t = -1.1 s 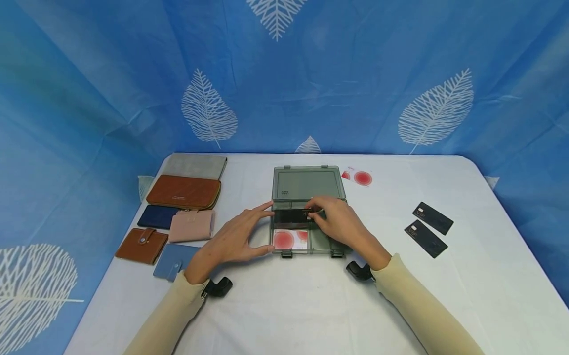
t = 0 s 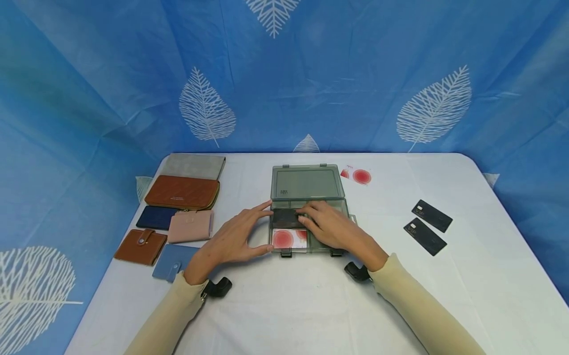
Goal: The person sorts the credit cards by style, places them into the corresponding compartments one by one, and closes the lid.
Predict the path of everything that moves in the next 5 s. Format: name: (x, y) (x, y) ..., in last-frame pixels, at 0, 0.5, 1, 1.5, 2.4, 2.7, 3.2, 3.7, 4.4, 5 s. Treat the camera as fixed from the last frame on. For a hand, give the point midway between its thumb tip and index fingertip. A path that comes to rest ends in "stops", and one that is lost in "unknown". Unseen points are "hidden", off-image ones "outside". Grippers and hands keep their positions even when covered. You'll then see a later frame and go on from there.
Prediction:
black credit card: (432, 215) (432, 215) (432, 215) (433, 215) (435, 216) (435, 214) (435, 211) (407, 197) (343, 189) (312, 208)
right hand: (300, 218) (313, 212) (360, 204) (404, 210) (449, 221) (450, 221) (454, 210) (424, 193) (356, 183) (322, 201)

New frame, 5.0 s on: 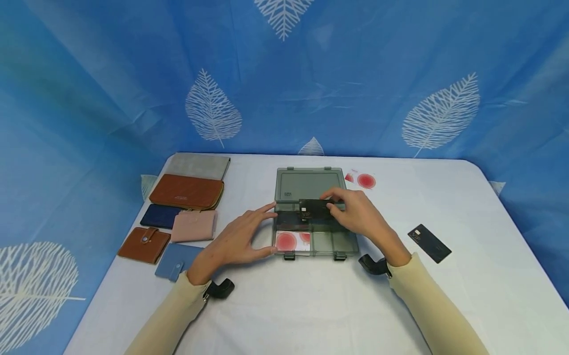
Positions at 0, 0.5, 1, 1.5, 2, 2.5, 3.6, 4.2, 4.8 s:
black credit card: (317, 211) (306, 216) (300, 219) (296, 218) (294, 220) stops
right hand: (326, 204) (317, 210) (314, 215) (308, 217) (304, 224) (306, 224) (420, 224) (438, 246) (446, 249)

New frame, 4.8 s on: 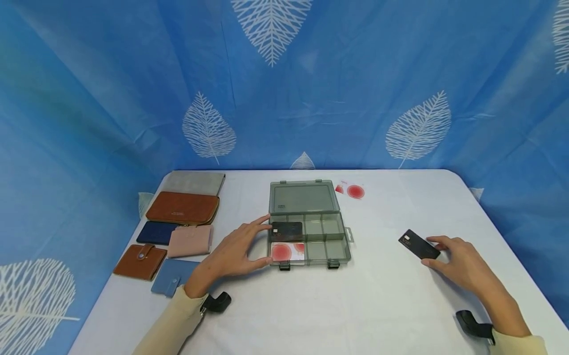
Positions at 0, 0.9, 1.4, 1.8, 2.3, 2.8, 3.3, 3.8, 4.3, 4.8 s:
black credit card: (419, 246) (414, 245) (392, 231) (356, 214) (317, 212) (303, 222) (293, 226) (289, 226) stops
right hand: (431, 251) (430, 245) (408, 230) (370, 212) (328, 209) (312, 217) (305, 223) (301, 225) (298, 230) (300, 230)

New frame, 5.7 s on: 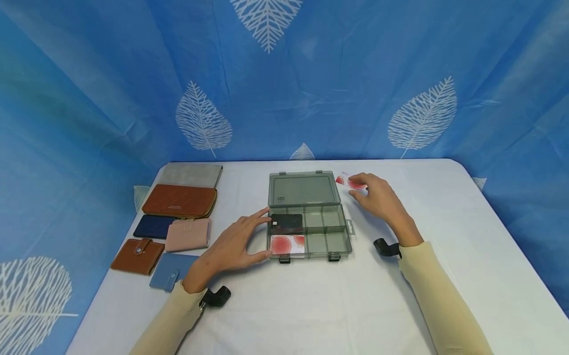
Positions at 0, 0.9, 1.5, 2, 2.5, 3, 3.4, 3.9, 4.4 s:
red and white card: (350, 181) (352, 181) (352, 183) (353, 183) (338, 193) (305, 214) (291, 230) (286, 244) (286, 244)
right hand: (353, 187) (361, 183) (363, 185) (366, 180) (350, 188) (317, 209) (301, 227) (295, 240) (295, 243)

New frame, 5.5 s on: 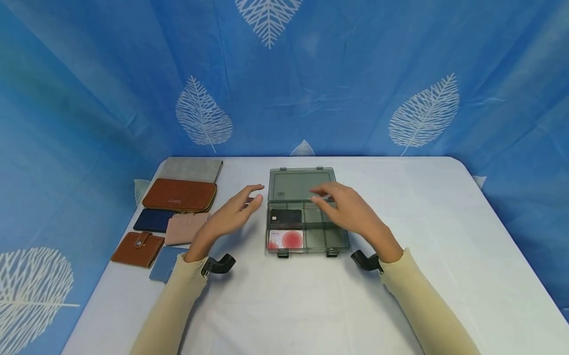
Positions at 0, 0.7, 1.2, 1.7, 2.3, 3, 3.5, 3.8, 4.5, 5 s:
translucent green lidded organizer box: (305, 207) (305, 207) (305, 204) (306, 220) (305, 222) (304, 219) stops
left hand: (267, 192) (261, 182) (257, 171) (267, 193) (274, 226) (277, 237) (280, 237) (282, 236) (287, 240) (290, 237)
right hand: (313, 198) (343, 177) (349, 166) (344, 187) (338, 226) (332, 240) (332, 241) (332, 240) (326, 234) (328, 238)

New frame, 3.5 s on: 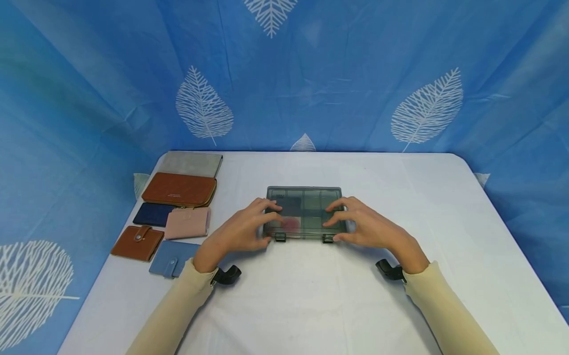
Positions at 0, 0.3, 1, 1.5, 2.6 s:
left hand: (280, 232) (282, 230) (287, 234) (290, 232) (292, 234)

